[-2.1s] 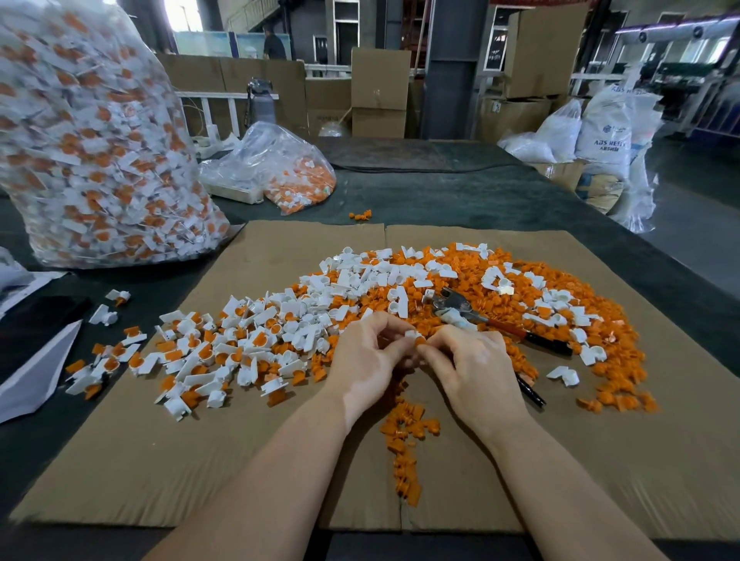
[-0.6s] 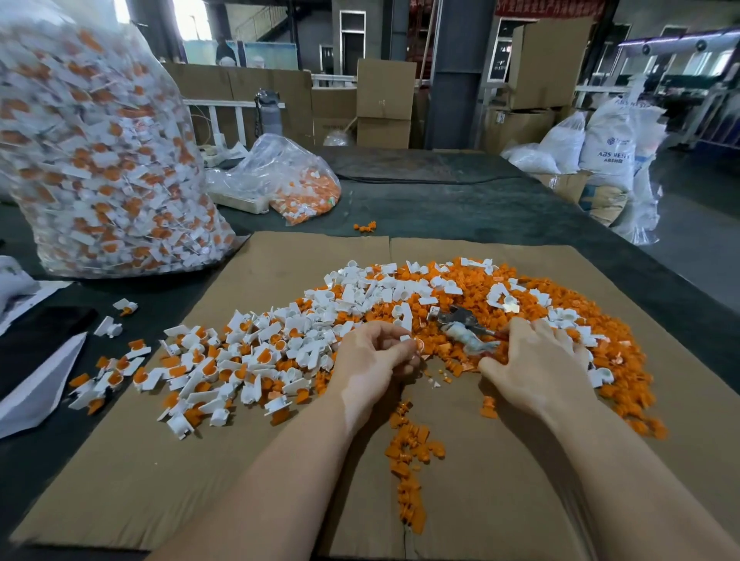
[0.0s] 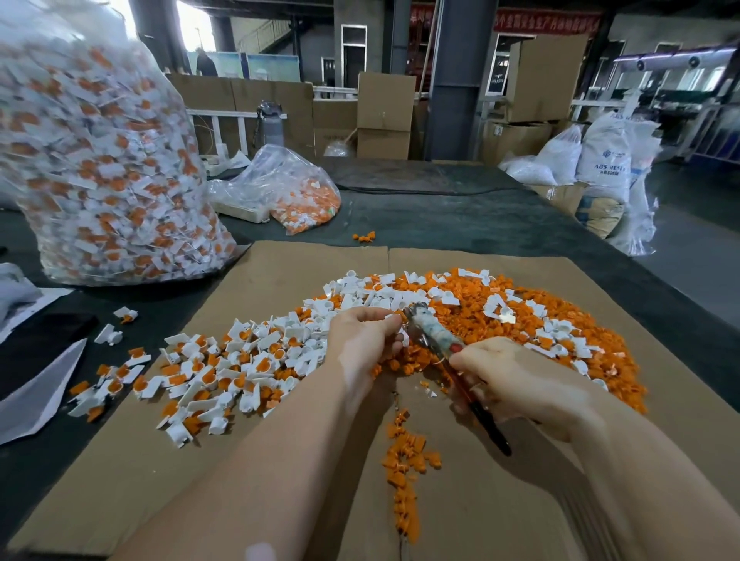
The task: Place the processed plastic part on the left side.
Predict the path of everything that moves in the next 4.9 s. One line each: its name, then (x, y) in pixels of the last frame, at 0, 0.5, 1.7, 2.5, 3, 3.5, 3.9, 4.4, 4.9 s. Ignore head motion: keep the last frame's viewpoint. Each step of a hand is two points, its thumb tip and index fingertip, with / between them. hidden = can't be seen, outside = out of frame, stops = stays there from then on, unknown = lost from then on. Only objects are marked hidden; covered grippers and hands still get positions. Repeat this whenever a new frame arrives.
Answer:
pliers with red and black handles: (451, 353) (452, 353) (483, 349) stops
small white and orange plastic part: (401, 318) (402, 317) (400, 361) (409, 358) (404, 366) (404, 367) hidden hidden hidden
left hand: (396, 320)/(396, 317) (399, 322)/(399, 318) (397, 347)/(405, 343) (411, 360)/(414, 337) (418, 373)/(422, 349) (420, 370)/(424, 349) (338, 304)/(328, 306) (326, 312)/(326, 302) (375, 329)/(374, 323)
right hand: (446, 356)/(453, 384) (433, 338)/(443, 375) (437, 359)/(438, 341) (418, 364)/(415, 363) (415, 371)/(409, 365) (417, 368)/(411, 364) (430, 363)/(427, 361) (433, 369)/(427, 369) (422, 380)/(414, 373)

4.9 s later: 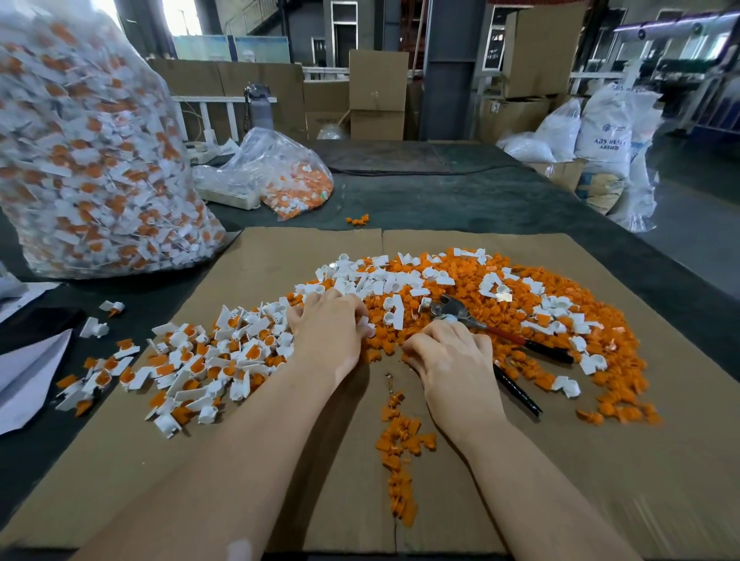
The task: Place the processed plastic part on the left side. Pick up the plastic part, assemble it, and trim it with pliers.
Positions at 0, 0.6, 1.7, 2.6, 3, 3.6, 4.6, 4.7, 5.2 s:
pliers with red and black handles: (479, 327) (479, 327) (479, 327) (479, 327) (479, 327) (472, 324) (442, 331) (440, 333) (473, 337)
small white and orange plastic part: (367, 327) (404, 346) (411, 345) (400, 338) (399, 339) (404, 325) (394, 302) (393, 303) (392, 324)
left hand: (368, 312)/(367, 306) (405, 339)/(403, 327) (412, 345)/(419, 342) (401, 338)/(404, 334) (407, 338)/(404, 335) (402, 321)/(401, 327) (391, 301)/(392, 302) (390, 302)/(391, 305) (384, 325)/(391, 312)
right hand: (417, 361)/(408, 355) (423, 349)/(422, 334) (418, 357)/(429, 372) (409, 352)/(405, 325) (413, 347)/(419, 317) (462, 325)/(485, 323) (419, 327)/(434, 352) (418, 330)/(433, 351) (447, 344)/(488, 330)

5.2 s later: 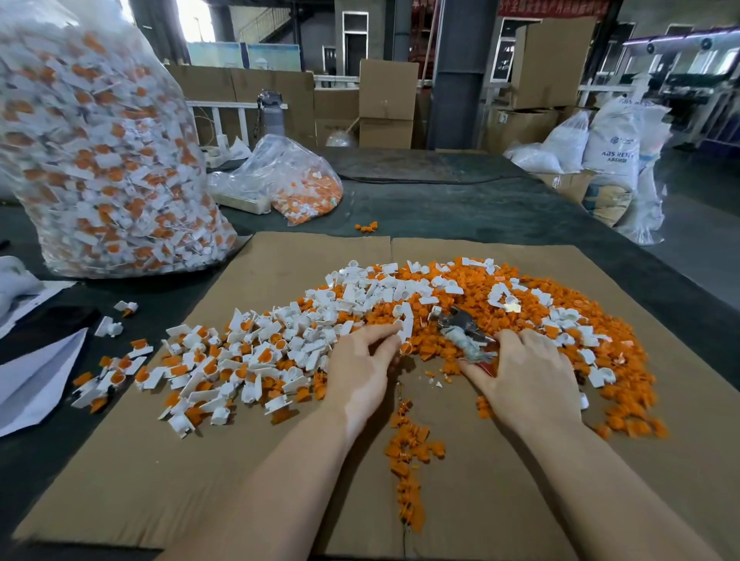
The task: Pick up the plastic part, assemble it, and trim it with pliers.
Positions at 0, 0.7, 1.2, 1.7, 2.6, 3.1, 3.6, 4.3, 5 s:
small white and orange plastic part: (401, 332) (414, 349) (404, 351) hidden hidden hidden hidden hidden hidden
small white and orange plastic part: hidden hidden hidden hidden hidden (407, 330) (407, 313) (411, 345) (416, 351)
left hand: (394, 332)/(400, 320) (418, 357)/(422, 332) (415, 344)/(417, 331) (288, 306)/(280, 296) (371, 322)/(378, 319) (400, 323)/(418, 313) (402, 317)/(405, 318) (410, 343)/(413, 346) (415, 348)/(420, 348)
right hand: (456, 353)/(496, 340) (425, 357)/(423, 356) (437, 357)/(433, 352) (450, 367)/(444, 357) (405, 369)/(411, 367) (432, 373)/(417, 345) (431, 372)/(426, 369) (424, 351)/(428, 356) (428, 357)/(438, 376)

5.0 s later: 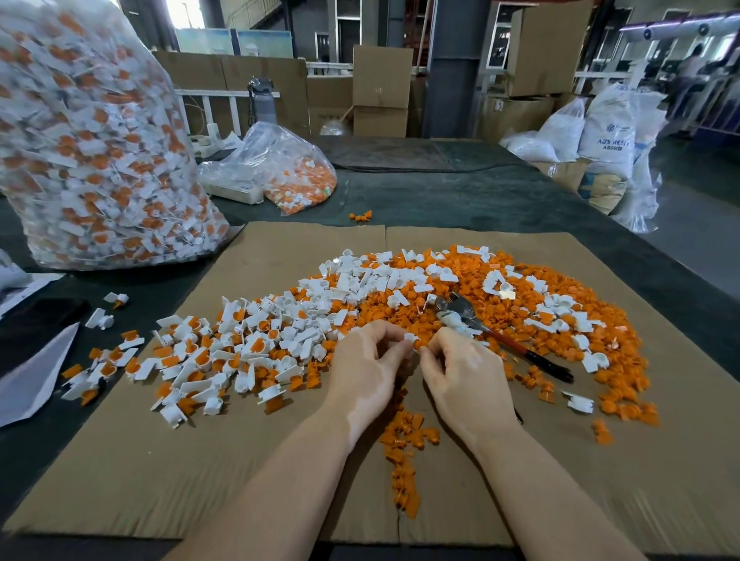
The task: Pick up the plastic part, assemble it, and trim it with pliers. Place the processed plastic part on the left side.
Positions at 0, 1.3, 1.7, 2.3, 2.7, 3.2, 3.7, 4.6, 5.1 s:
pliers with red and black handles: (479, 331) (479, 331) (479, 337) (441, 340) (440, 341) (437, 350) (477, 335) (482, 322) (482, 322)
small white and orange plastic part: (410, 339) (401, 334) (399, 327) (388, 308) (387, 308) (387, 318) (393, 326) (402, 340) (284, 299)
left hand: (409, 335)/(414, 336) (409, 332)/(409, 336) (403, 325)/(403, 329) (390, 307)/(391, 310) (388, 309)/(389, 310) (389, 319)/(392, 320) (386, 319)/(391, 310) (389, 327)/(401, 320) (268, 292)/(280, 280)
right hand: (422, 344)/(433, 363) (417, 346)/(425, 321) (469, 345)/(496, 339) (432, 344)/(446, 372) (422, 339)/(436, 369) (414, 343)/(437, 368) (455, 341)/(495, 322) (414, 346)/(416, 340) (431, 347)/(430, 345)

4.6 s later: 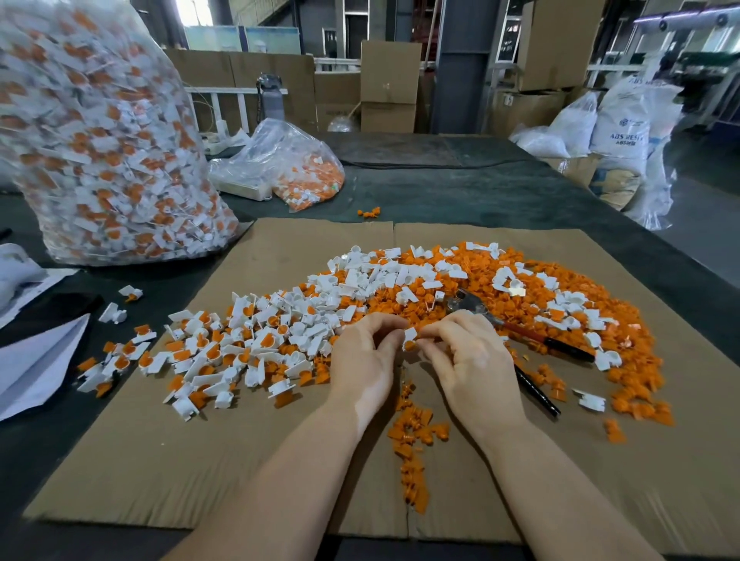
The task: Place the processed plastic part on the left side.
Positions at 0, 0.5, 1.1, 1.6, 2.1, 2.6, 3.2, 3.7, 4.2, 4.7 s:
small white and orange plastic part: (410, 337) (293, 295) hidden hidden hidden hidden hidden hidden hidden hidden
small white and orange plastic part: hidden hidden hidden hidden hidden hidden hidden (413, 299) (415, 327) (416, 328)
left hand: (397, 323)/(410, 317) (277, 287)/(289, 276) (387, 297)/(417, 264) (412, 291)/(416, 285) (420, 319)/(418, 315) (431, 376)/(421, 376) (417, 300)/(415, 293) (419, 304)/(413, 301) (423, 321)/(421, 322) (416, 327)/(418, 326)
right hand: (423, 342)/(425, 337) (440, 343)/(439, 342) (438, 346)/(420, 313) (440, 352)/(430, 344) (439, 346)/(437, 346) (440, 342)/(438, 345) (437, 344)/(436, 344) (440, 335)/(439, 338) (442, 326)/(444, 332) (443, 324)/(437, 332)

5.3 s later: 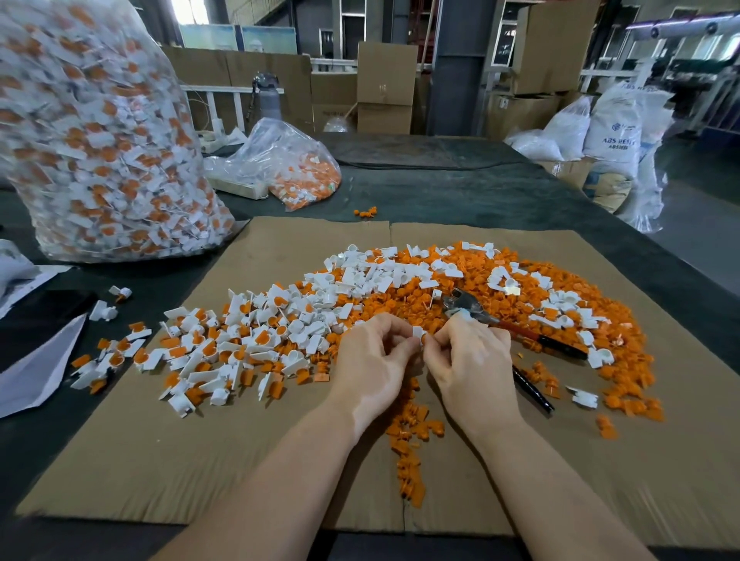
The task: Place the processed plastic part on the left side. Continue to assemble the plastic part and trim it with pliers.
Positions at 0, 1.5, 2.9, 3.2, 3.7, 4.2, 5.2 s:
pliers with red and black handles: (487, 319) (485, 322) (458, 321) (479, 322) (493, 313) stops
small white and orange plastic part: (419, 333) (409, 327) (399, 295) (394, 313) (410, 332) (417, 332) (298, 296)
left hand: (417, 334)/(420, 335) (415, 325)/(413, 317) (399, 297)/(394, 289) (392, 307)/(393, 295) (406, 322)/(411, 319) (421, 340)/(423, 322) (300, 286)/(298, 276)
right hand: (429, 341)/(440, 355) (478, 320)/(504, 302) (434, 325)/(449, 349) (453, 331)/(473, 325) (442, 341)/(440, 315) (424, 341)/(424, 342) (434, 347)/(433, 347)

